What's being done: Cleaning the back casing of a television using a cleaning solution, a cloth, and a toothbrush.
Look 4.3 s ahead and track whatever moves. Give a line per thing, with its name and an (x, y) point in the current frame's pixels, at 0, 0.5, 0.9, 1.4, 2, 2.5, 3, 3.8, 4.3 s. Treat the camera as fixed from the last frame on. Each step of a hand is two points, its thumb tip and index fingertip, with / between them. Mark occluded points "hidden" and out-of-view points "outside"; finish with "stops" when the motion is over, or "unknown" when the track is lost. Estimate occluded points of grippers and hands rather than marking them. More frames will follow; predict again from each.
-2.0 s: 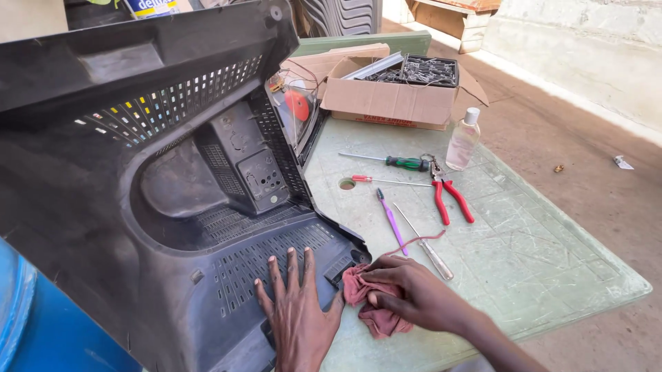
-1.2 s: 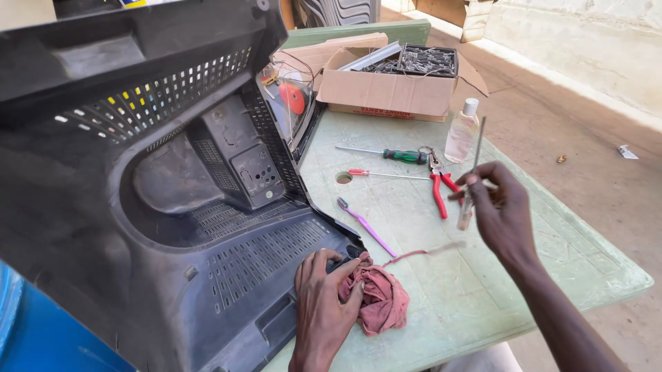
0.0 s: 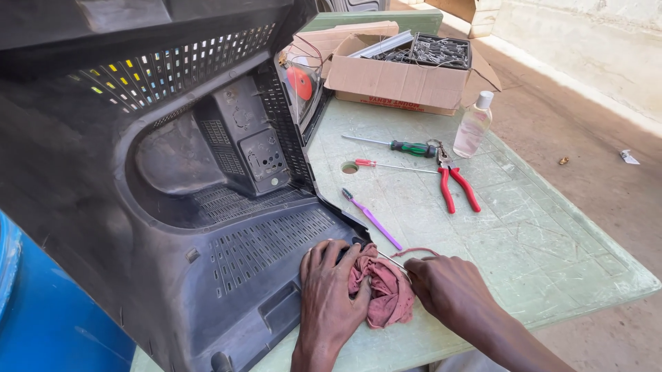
clear-handled screwdriver: (405, 271) (415, 268) (405, 271) (399, 262) (397, 257) (409, 263) (396, 249) (386, 240) (382, 232)
right hand: (411, 279)/(411, 274) (427, 281)/(418, 269) (411, 284)/(408, 278) (404, 287)/(404, 271) (400, 270)/(399, 259) (423, 268)/(423, 269) (404, 260)/(397, 250) (397, 251)/(399, 244) (398, 237)/(406, 241)

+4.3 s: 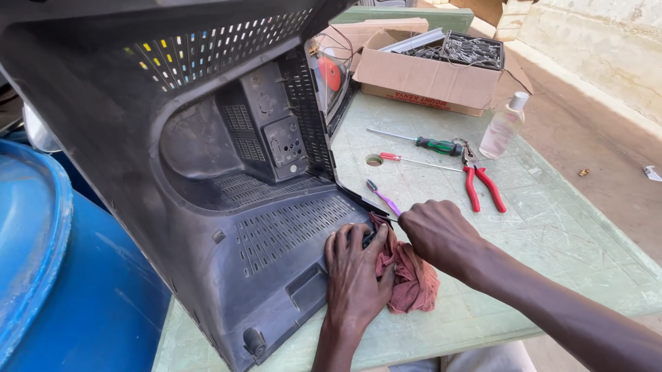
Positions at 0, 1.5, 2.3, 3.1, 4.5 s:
dusty red cloth: (408, 271) (404, 283) (407, 283) (404, 282) (391, 236)
clear-handled screwdriver: (403, 224) (408, 253) (426, 253) (419, 252) (401, 216)
left hand: (394, 270)/(385, 227) (395, 276)/(395, 251) (395, 276)/(395, 250) (394, 276)/(392, 249) (385, 254)/(358, 216)
right hand: (418, 230)/(427, 235) (421, 272)/(417, 261) (433, 274)/(431, 265) (431, 266)/(430, 258) (403, 234)/(393, 206)

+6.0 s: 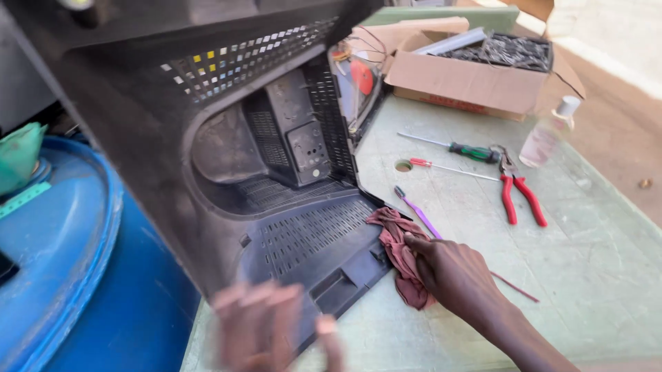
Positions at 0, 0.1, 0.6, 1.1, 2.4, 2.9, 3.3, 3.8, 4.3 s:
black plastic television back casing: (233, 160) (233, 160) (261, 154) (324, 187) (384, 178) (379, 183) (386, 175) (379, 184) (382, 184)
dusty red cloth: (402, 254) (397, 256) (376, 300) (340, 339) (318, 256) (329, 290) (320, 275) (311, 267) (335, 294)
clear-handled screwdriver: (416, 243) (410, 244) (397, 302) (386, 347) (329, 248) (330, 249) (332, 249) (336, 254) (342, 258)
left hand: (322, 310)/(282, 282) (258, 301)/(184, 291) (155, 274)/(128, 220) (187, 161)/(231, 84) (283, 308)/(280, 312) (304, 335)/(285, 313) (293, 337)/(280, 324) (290, 341)/(288, 329) (290, 340)/(283, 326)
right hand: (419, 261)/(407, 241) (415, 262)/(404, 242) (392, 316)/(380, 293) (369, 352)/(353, 331) (341, 274)/(341, 264) (341, 278)/(330, 257) (339, 270)/(331, 259) (330, 275)/(326, 273) (346, 272)/(333, 251)

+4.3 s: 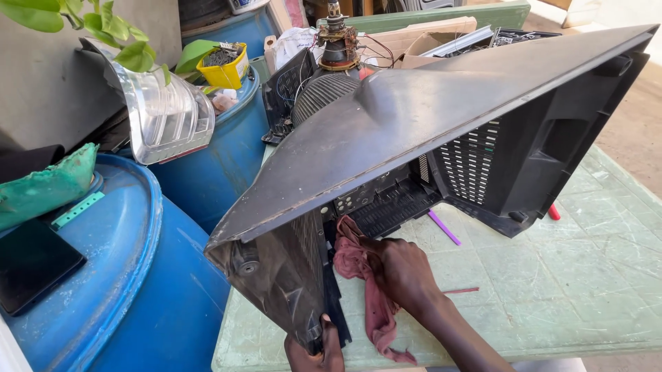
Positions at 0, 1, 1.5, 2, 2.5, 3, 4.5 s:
dusty red cloth: (364, 277) (361, 264) (394, 251) (397, 251) (383, 249) (388, 247) (354, 267)
clear-handled screwdriver: (368, 244) (399, 235) (415, 230) (421, 225) (414, 218) (409, 211) (370, 240)
right hand: (373, 256)/(359, 238) (384, 252)/(380, 244) (407, 236)/(407, 221) (428, 233)/(411, 217) (400, 239)/(390, 224) (415, 226)/(404, 220) (380, 251)/(379, 238)

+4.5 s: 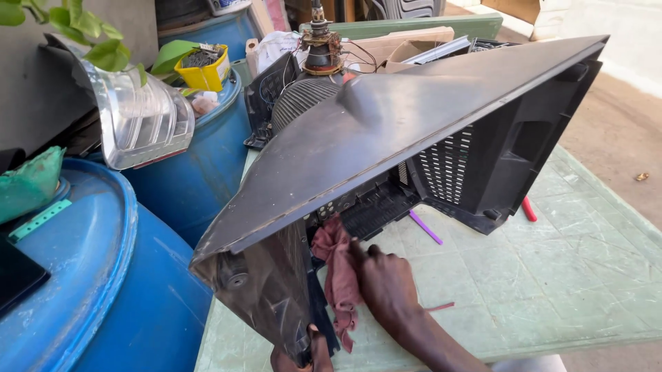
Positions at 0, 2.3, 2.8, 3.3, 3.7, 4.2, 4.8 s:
black plastic television back casing: (383, 181) hidden hidden (388, 177) (398, 178) (397, 178) (396, 172)
dusty red cloth: (338, 271) (340, 274) (323, 280) (331, 273) stops
clear-handled screwdriver: (354, 244) (388, 231) (368, 238) (348, 245) (344, 248) (355, 237) (341, 241)
right hand: (364, 255)/(363, 241) (392, 240)/(381, 227) (355, 262)/(346, 246) (361, 262)/(345, 238) (360, 264)/(344, 244) (369, 261)/(354, 231) (354, 257)/(351, 250)

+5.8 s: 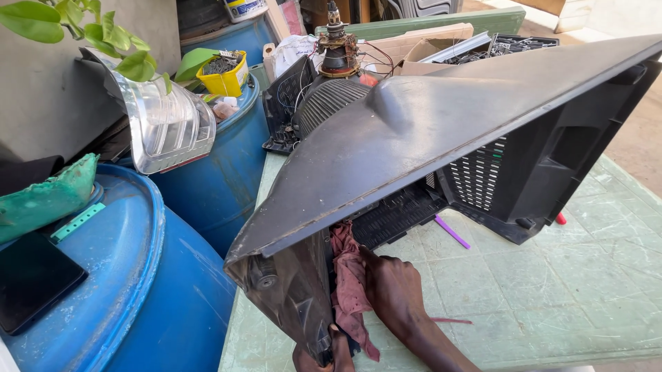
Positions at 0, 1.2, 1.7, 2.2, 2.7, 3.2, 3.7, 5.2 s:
black plastic television back casing: (419, 181) (412, 178) (406, 179) (400, 179) (395, 182) (398, 177) (401, 178) hidden
dusty red cloth: (351, 281) (344, 290) (345, 288) (344, 289) (341, 286) (345, 283) (346, 282) (349, 295)
clear-handled screwdriver: (364, 251) (351, 254) (356, 253) stops
right hand: (372, 269)/(361, 246) (366, 276)/(355, 262) (376, 280)/(359, 249) (368, 275)/(365, 270) (367, 287)/(354, 253) (372, 275)/(359, 245) (372, 280)/(357, 246) (376, 279)/(352, 250)

